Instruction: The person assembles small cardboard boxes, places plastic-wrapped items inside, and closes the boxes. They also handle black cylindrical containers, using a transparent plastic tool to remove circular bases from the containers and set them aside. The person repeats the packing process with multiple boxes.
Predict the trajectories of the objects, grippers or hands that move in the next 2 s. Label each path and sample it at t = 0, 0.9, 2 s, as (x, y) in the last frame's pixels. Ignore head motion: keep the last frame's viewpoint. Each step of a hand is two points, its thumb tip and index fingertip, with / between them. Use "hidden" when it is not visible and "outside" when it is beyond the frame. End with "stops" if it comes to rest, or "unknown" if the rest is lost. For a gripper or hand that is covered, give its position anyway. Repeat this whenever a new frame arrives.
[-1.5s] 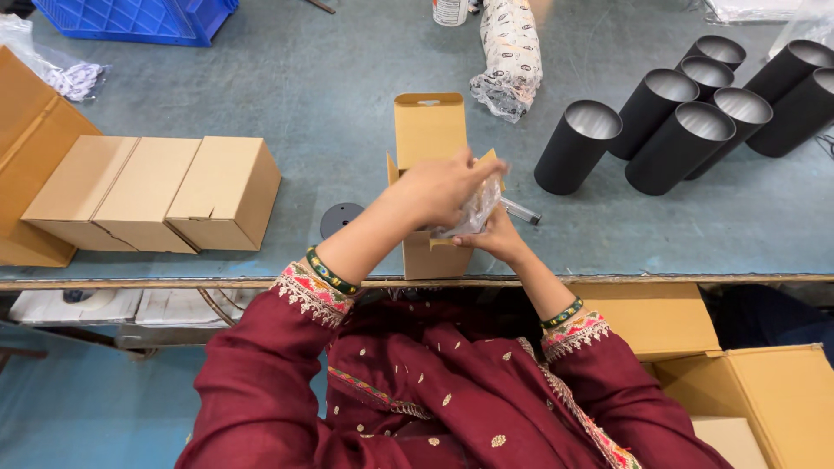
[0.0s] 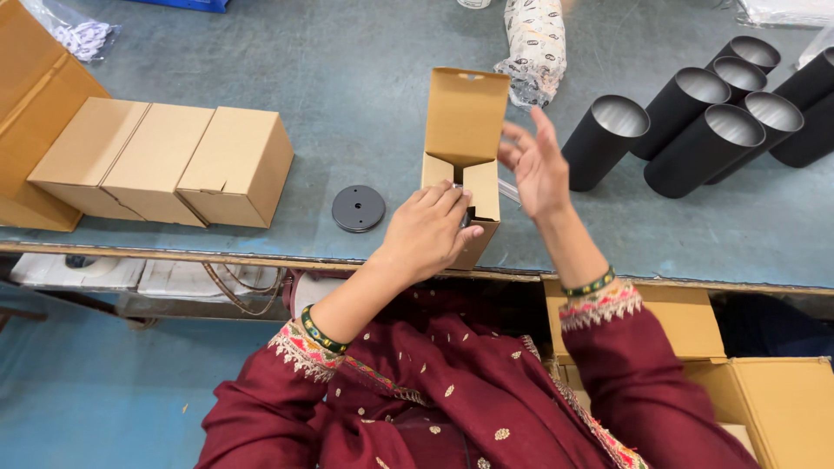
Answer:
left hand: (482, 228)/(466, 189) (422, 210)/(414, 177) (432, 213)/(437, 204)
right hand: (549, 128)/(529, 103) (478, 211)/(473, 199) (449, 232)/(461, 217)

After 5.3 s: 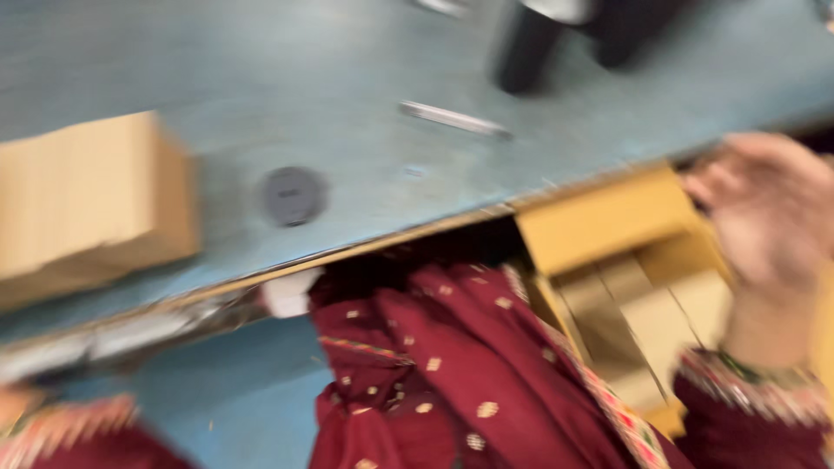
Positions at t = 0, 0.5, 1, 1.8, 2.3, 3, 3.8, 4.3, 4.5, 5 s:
small cardboard box: hidden (636, 334) (611, 320) (540, 172) (473, 150) (474, 148) (441, 170) (440, 167) (444, 167) (453, 152)
right hand: (785, 213)/(730, 185) (648, 312)/(666, 289) (634, 369)/(597, 296) (579, 215)/(558, 104) (481, 183)/(446, 81) (477, 181)/(447, 84) (450, 205)/(392, 114) (444, 205)/(410, 157) (459, 164)/(439, 109) (515, 133)/(501, 132)

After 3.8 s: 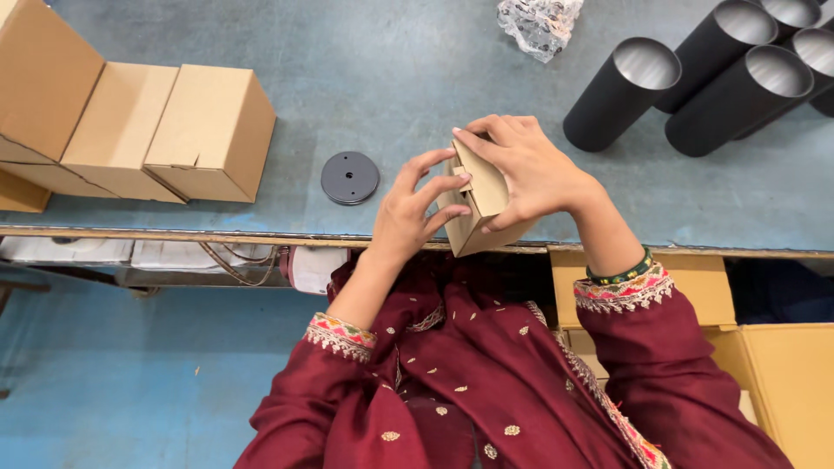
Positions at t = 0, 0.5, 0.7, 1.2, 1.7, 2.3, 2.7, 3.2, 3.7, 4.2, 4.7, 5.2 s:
small cardboard box: (487, 195) (486, 194) (491, 194) (502, 185) (489, 196) (494, 189) (490, 199) (489, 198) (492, 199) (492, 204) (496, 191) (502, 188)
black cylinder: hidden hidden hidden hidden hidden (504, 182) (504, 182) (504, 182) (504, 182) (504, 182) (494, 161) (515, 143)
clear plastic bag: hidden hidden hidden hidden hidden (495, 159) (511, 174) (494, 172) (500, 174) (503, 170) (493, 182) (420, 107)
left hand: (470, 210)/(465, 177) (446, 200)/(422, 190) (444, 200)/(423, 194) (452, 204)/(426, 171) (486, 163)/(494, 125) (456, 134)/(458, 122) (484, 159)/(492, 153) (476, 168)/(473, 161) (486, 219)/(500, 172) (479, 222)/(486, 141) (519, 253)/(464, 154) (519, 225)/(451, 153)
right hand: (486, 231)/(458, 132) (480, 229)/(462, 175) (507, 194)/(503, 138) (567, 185)/(552, 181) (503, 220)/(502, 167) (503, 239)/(527, 218) (580, 163)/(579, 149) (536, 170)/(545, 168) (521, 184)/(528, 175) (520, 162)/(531, 174) (516, 209)/(510, 194) (515, 188)/(519, 169)

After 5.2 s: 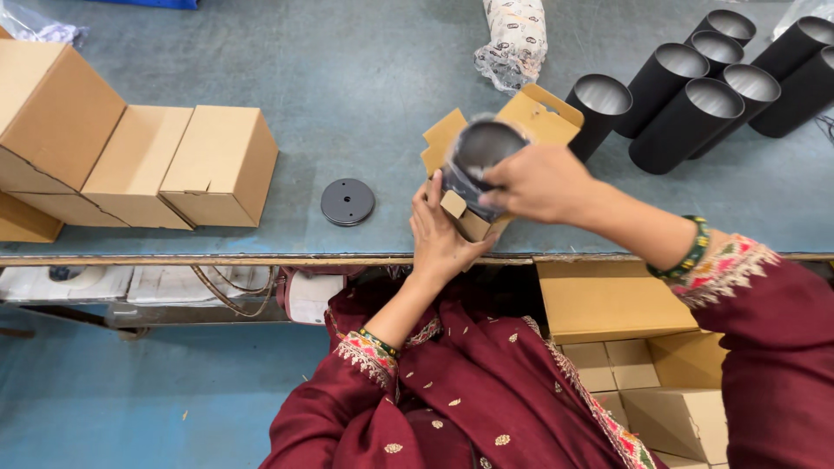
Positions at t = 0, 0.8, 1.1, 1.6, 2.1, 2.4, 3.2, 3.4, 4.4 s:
small cardboard box: (478, 202) (400, 176) (399, 172) (402, 190) (399, 195) (406, 191) (396, 175) (392, 180) (400, 180)
black cylinder: (485, 162) (507, 186) (474, 148) (478, 140) stops
clear plastic bag: (467, 182) (467, 182) (467, 182) (423, 145) (395, 156) (398, 152) hidden hidden hidden
left hand: (496, 236)/(433, 173) (424, 212)/(357, 166) (427, 216)/(355, 163) (415, 165)/(422, 97) (383, 153)/(384, 135) (421, 170)/(379, 120) (415, 213)/(394, 183) (401, 229)/(385, 200) (386, 196)/(361, 182)
right hand: (489, 200)/(491, 184) (510, 184)/(521, 169) (473, 158)/(478, 140) (424, 211)/(467, 137) (409, 218)/(421, 156) (411, 214)/(422, 159) (408, 168)/(410, 150) (403, 195)/(389, 182) (394, 218)/(399, 181)

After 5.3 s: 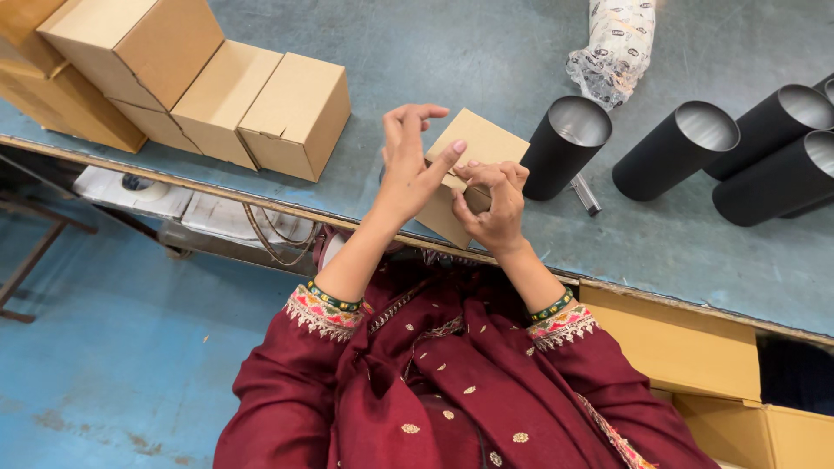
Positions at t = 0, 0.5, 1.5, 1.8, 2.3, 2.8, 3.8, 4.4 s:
small cardboard box: (472, 172) (474, 176) (481, 176) (173, 42) (245, 46) (248, 47) stops
small cardboard box: outside outside outside outside outside outside (645, 265) (582, 215)
left hand: (461, 147)/(440, 113) (454, 138)/(434, 107) (482, 209)/(479, 133) (228, 104)/(143, 75) (209, 107)/(114, 72) unknown
right hand: (455, 188)/(471, 178) (450, 184)/(468, 168) (507, 284)/(526, 272) (531, 293)/(546, 280) (594, 346)/(605, 338) outside (625, 289)/(696, 222) (579, 182)/(565, 166)

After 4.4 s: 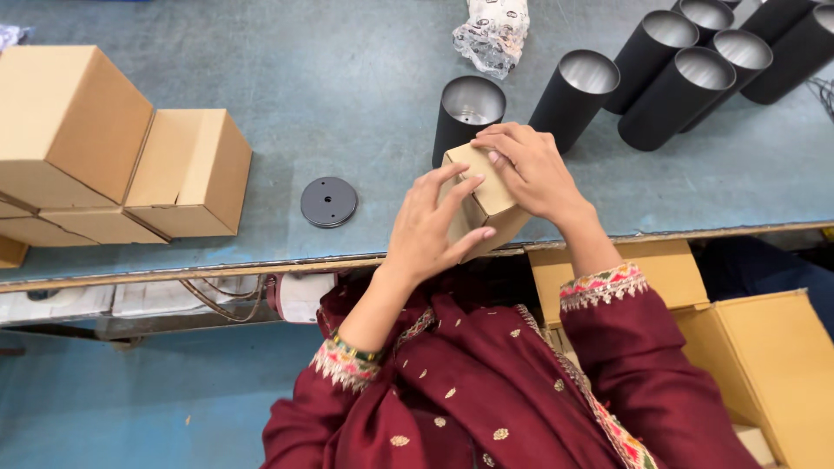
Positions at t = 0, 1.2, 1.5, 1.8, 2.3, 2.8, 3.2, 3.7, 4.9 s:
small cardboard box: (486, 198) (493, 194) (499, 191) (498, 187) (499, 192) (487, 204) (484, 199) (485, 204) (503, 203)
black cylinder: hidden hidden hidden hidden (507, 188) (507, 188) (507, 188) (507, 188) (501, 171)
clear plastic bag: hidden (497, 192) (497, 192) (497, 192) (497, 192) (499, 191) (494, 185) (517, 184) (518, 167)
left hand: (484, 231)/(470, 183) (457, 207)/(447, 197) (476, 209)/(467, 186) (504, 216)/(492, 184) (504, 242)/(511, 215) (472, 136)/(463, 122) (442, 127)/(445, 118) (489, 196)/(486, 196) (520, 237)/(475, 129)
right hand: (493, 156)/(475, 144) (591, 88)/(579, 58) (611, 88)/(584, 97) (523, 158)/(512, 166) (532, 155)/(533, 138) (506, 189)/(519, 165) (488, 196)/(492, 193) (514, 195)/(535, 184) (502, 210)/(506, 201)

